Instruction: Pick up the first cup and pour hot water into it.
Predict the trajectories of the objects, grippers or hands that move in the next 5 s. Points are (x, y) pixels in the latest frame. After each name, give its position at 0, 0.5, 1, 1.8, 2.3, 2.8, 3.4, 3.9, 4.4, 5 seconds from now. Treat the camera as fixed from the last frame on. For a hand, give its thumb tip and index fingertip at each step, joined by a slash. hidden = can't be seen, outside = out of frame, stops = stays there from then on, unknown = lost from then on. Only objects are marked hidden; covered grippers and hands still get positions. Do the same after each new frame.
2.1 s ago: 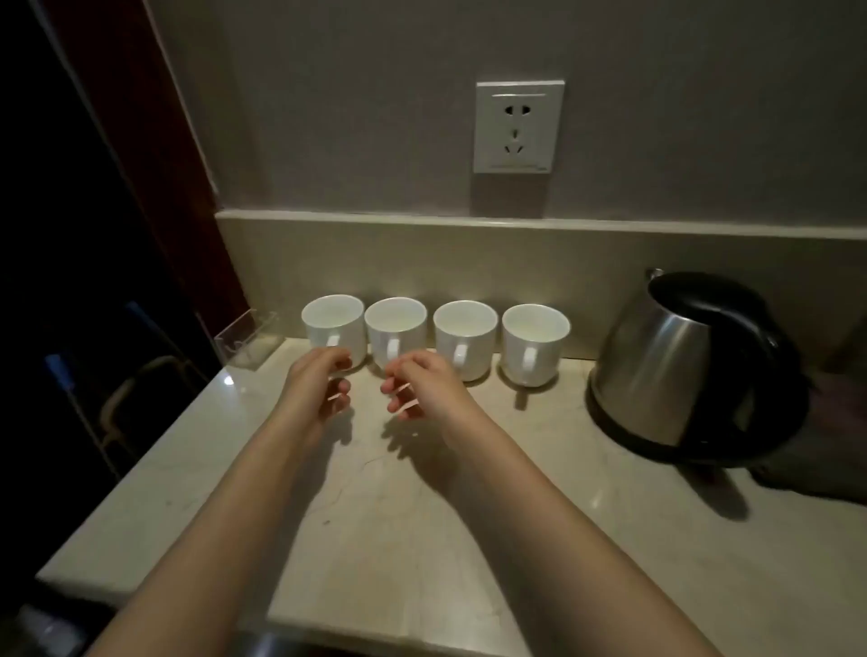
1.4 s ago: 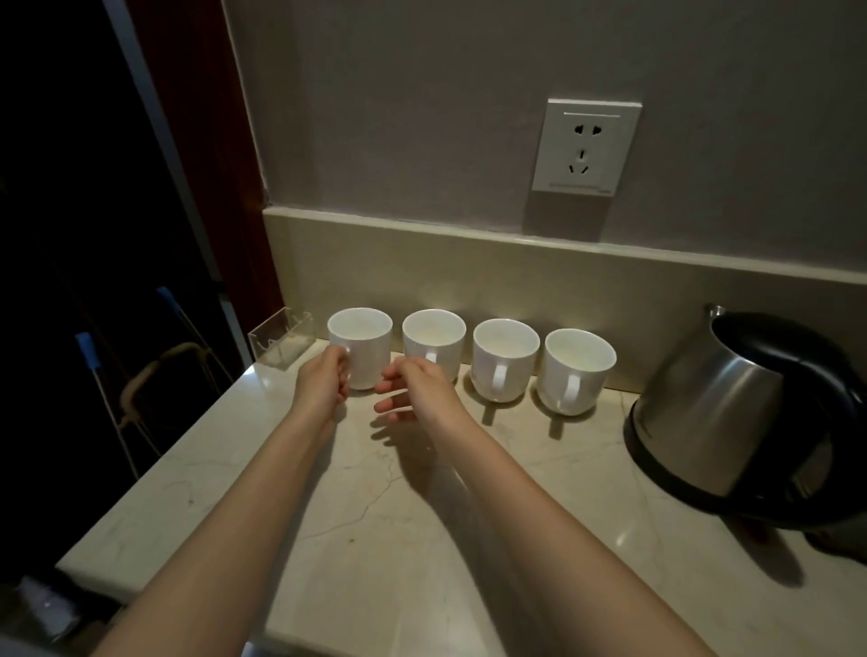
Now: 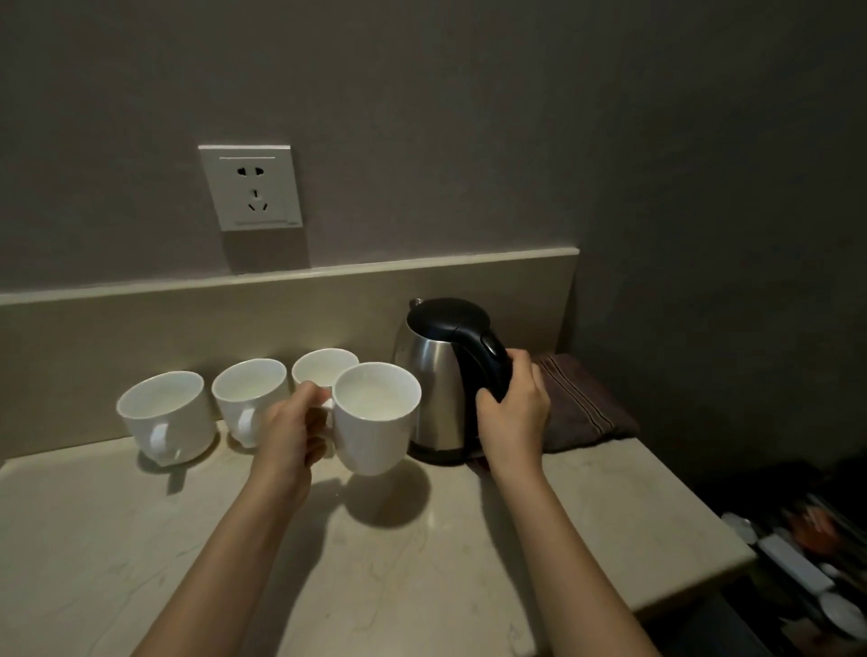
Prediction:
white ceramic cup: (374, 416) (368, 409) (295, 407) (248, 444) (237, 448) (234, 462) (232, 464) (238, 461) (240, 467) (244, 469)
steel kettle with black handle: (447, 382) (472, 397) (452, 410) (404, 357) (401, 346) (404, 352) (412, 360) (420, 354) (424, 356) (425, 361)
left hand: (322, 395)/(314, 412) (316, 390)/(305, 408) (235, 392)/(233, 411) (181, 434)/(168, 443) (171, 434)/(148, 447) (167, 450)/(147, 464) (167, 452)/(135, 473) (174, 451)/(136, 471) (178, 455)/(140, 486) (184, 460)/(148, 486)
right hand: (488, 389)/(493, 356) (541, 384)/(545, 365) (515, 364)/(518, 343) (445, 256)/(456, 269) (435, 243)/(443, 260) (434, 248)/(447, 268) (441, 251)/(451, 270) (448, 248)/(455, 262) (455, 249)/(458, 260) (457, 259)/(464, 272)

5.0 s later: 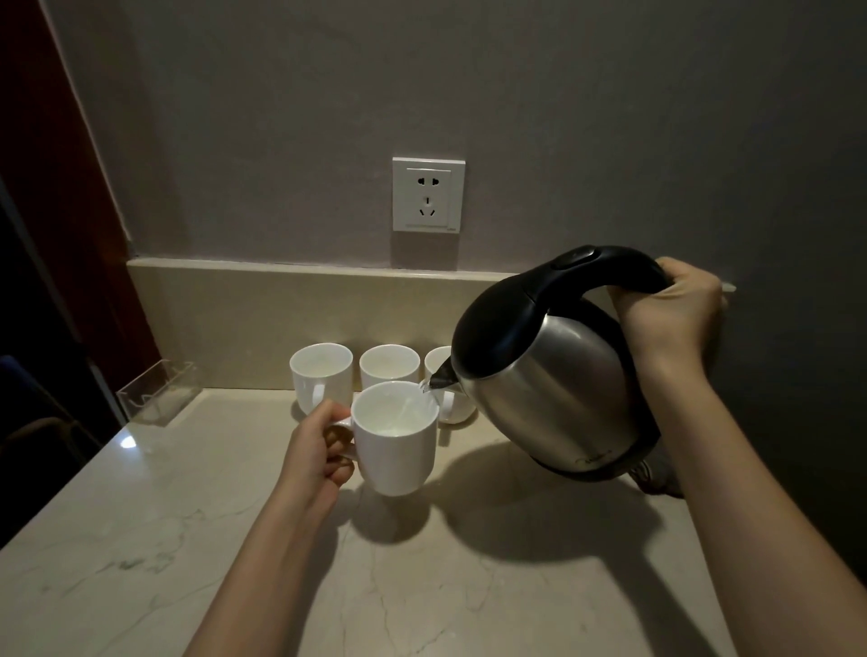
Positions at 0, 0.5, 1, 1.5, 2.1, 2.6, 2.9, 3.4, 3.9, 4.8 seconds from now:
white ceramic cup: (394, 436) (394, 436) (393, 438) (399, 443) (406, 445) (400, 445) (398, 450) (395, 449) (395, 440) (453, 426)
steel kettle with black handle: (554, 374) (547, 378) (546, 377) (551, 377) (554, 383) (551, 386) (543, 385) (541, 397) (549, 406) (588, 434)
left hand: (347, 417)/(324, 431) (346, 415)/(325, 429) (346, 417)/(324, 433) (352, 424)/(329, 435) (359, 426)/(334, 439) (354, 427)/(331, 439) (355, 429)/(342, 440) (351, 431)/(333, 441) (349, 423)/(331, 432) (403, 408)/(385, 418)
right hand: (617, 280)/(623, 294) (611, 279)/(616, 292) (610, 274)/(616, 289) (613, 274)/(617, 286) (618, 280)/(621, 295) (615, 289)/(616, 299) (604, 285)/(606, 298) (601, 300)/(602, 307) (633, 363)/(645, 356) (671, 408)/(682, 398)

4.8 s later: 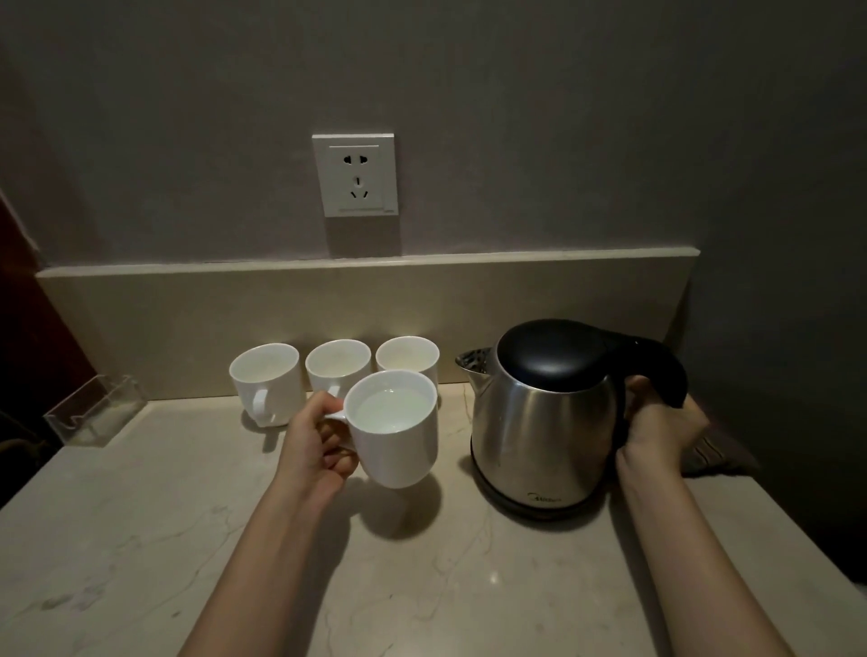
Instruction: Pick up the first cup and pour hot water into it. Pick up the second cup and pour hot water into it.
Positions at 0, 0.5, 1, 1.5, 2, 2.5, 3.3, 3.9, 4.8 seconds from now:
white ceramic cup: (393, 427) (411, 425) (416, 414) (259, 393) (144, 394) (185, 389) (182, 382) (190, 387) (190, 387)
white ceramic cup: (268, 383) (268, 383) (268, 383) (268, 383) (268, 383) (268, 383) (268, 383) (254, 377) (254, 399)
left hand: (343, 410)/(320, 424) (362, 406)/(338, 426) (365, 396)/(341, 412) (199, 400)/(175, 427) (89, 414)/(82, 431) (155, 410)/(134, 438) (164, 399)/(170, 418) (255, 400)/(264, 409) (190, 378)/(173, 401)
right hand: (631, 386)/(640, 376) (627, 389)/(637, 371) (518, 347)/(535, 341) (235, 435)/(296, 367) (141, 424)/(173, 378) (180, 402)/(211, 375) (187, 393)/(194, 356) (247, 371)/(248, 352) (307, 362)/(298, 355)

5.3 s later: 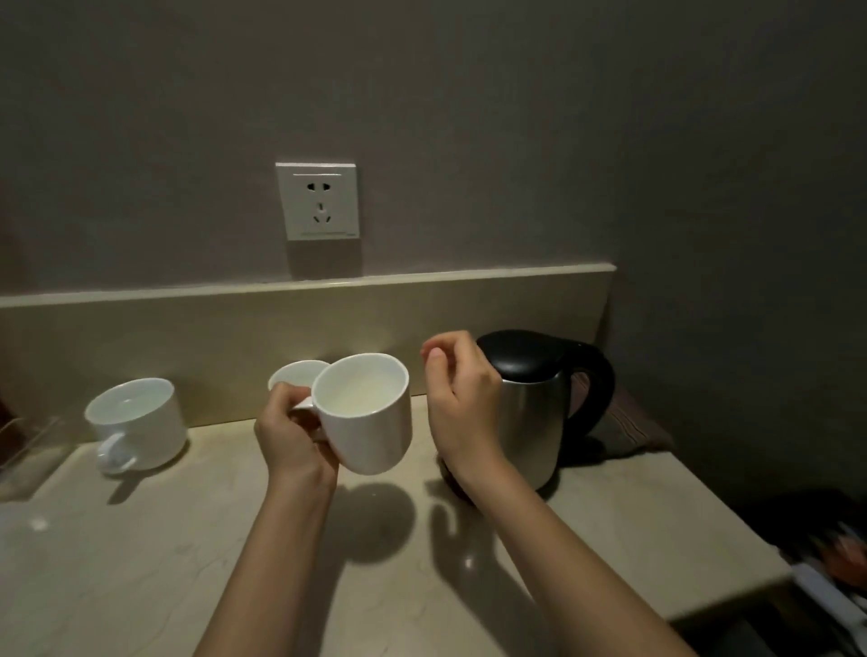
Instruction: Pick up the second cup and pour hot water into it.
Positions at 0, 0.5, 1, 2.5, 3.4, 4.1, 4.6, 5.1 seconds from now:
white ceramic cup: (364, 412) (388, 417) (386, 418) (281, 458) (274, 469) (276, 483) (274, 477) (284, 476)
steel kettle with black handle: (518, 413) (518, 413) (503, 421) (427, 374) (425, 375) (423, 381) (420, 378) (429, 381)
left hand: (306, 398)/(304, 406) (332, 400)/(325, 412) (333, 403)/(326, 414) (230, 446)/(218, 463) (220, 457)/(207, 473) (226, 467)/(218, 482) (223, 463)/(214, 477) (234, 459)/(222, 472)
right hand: (438, 351)/(422, 354) (615, 370)/(633, 347) (568, 392)/(575, 402) (481, 296)/(490, 307) (466, 283)/(468, 285) (466, 286)/(468, 293) (461, 280)/(463, 287) (470, 283)/(470, 293)

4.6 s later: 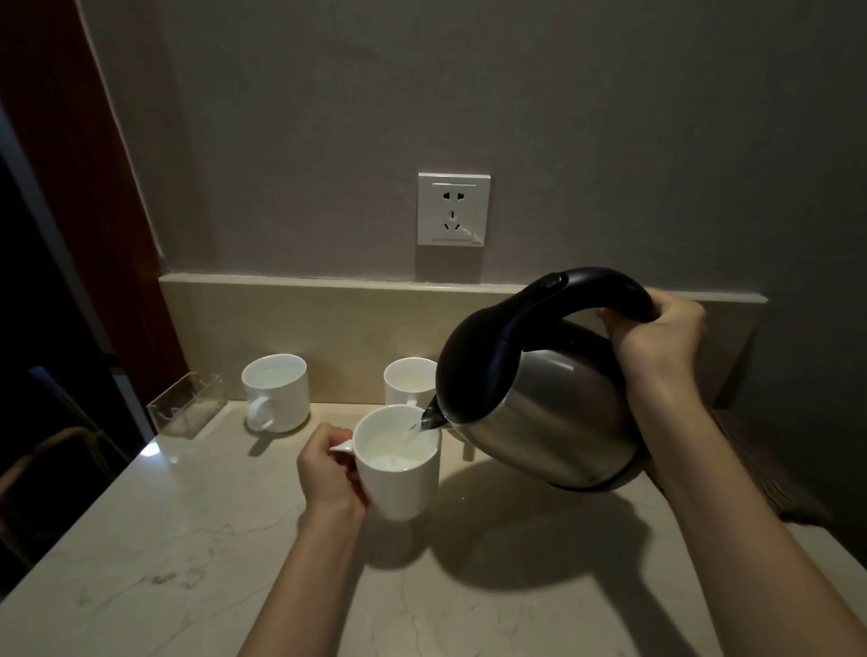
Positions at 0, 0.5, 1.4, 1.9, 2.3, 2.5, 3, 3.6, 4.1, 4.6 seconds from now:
white ceramic cup: (397, 461) (406, 462) (413, 468) (417, 467) (419, 469) (422, 467) (423, 465) (430, 467) stops
steel kettle with black handle: (538, 392) (546, 395) (558, 402) (561, 404) (564, 407) (566, 406) (565, 407) (572, 410) (577, 409) (581, 404)
left hand: (348, 439)/(343, 450) (357, 437)/(350, 447) (366, 440)/(362, 451) (369, 439)/(365, 450) (373, 438)/(371, 454) (375, 438)/(373, 454) (377, 438)/(373, 451) (388, 438)/(385, 452) stops
right hand: (596, 297)/(600, 304) (605, 301)/(606, 311) (615, 303)/(620, 317) (622, 308)/(625, 317) (624, 315)/(627, 330) (626, 312)/(630, 331) (628, 313)/(629, 330) (636, 317)/(638, 336) (644, 315)/(648, 336) (647, 306)/(650, 324)

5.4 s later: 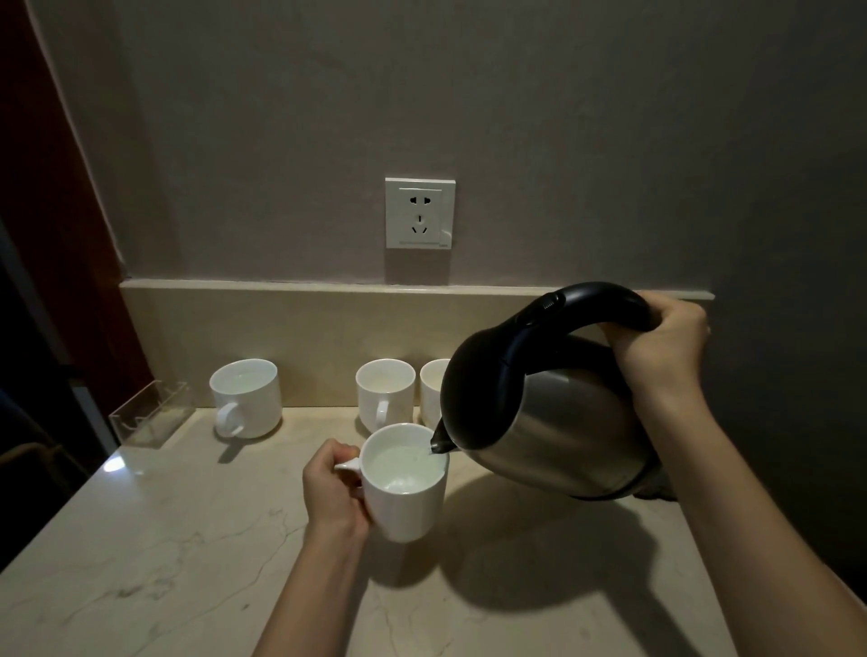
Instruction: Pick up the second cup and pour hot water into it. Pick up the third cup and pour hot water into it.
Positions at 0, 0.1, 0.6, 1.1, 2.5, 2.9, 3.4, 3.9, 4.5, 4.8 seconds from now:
white ceramic cup: (404, 481) (402, 482) (399, 479) (399, 469) (377, 470) (330, 467) (305, 443) (301, 409) (300, 394) (299, 392)
steel kettle with black handle: (545, 405) (545, 406) (548, 413) (550, 432) (534, 446) stops
left hand: (357, 452)/(353, 465) (357, 453)/(353, 469) (352, 451)/(350, 464) (351, 442)/(347, 457) (328, 442)/(324, 457) (281, 448)/(278, 457) (261, 435)/(273, 433) (269, 413)/(279, 430) (292, 410)/(307, 414) (295, 403)/(304, 418)
right hand: (600, 306)/(599, 319) (601, 307)/(601, 317) (606, 324)/(609, 332) (624, 390)/(634, 389) (538, 401)/(545, 396) (305, 499)/(363, 414) (293, 460)/(318, 408) (291, 434)/(316, 378) (321, 413)/(322, 360) (324, 409)/(321, 361)

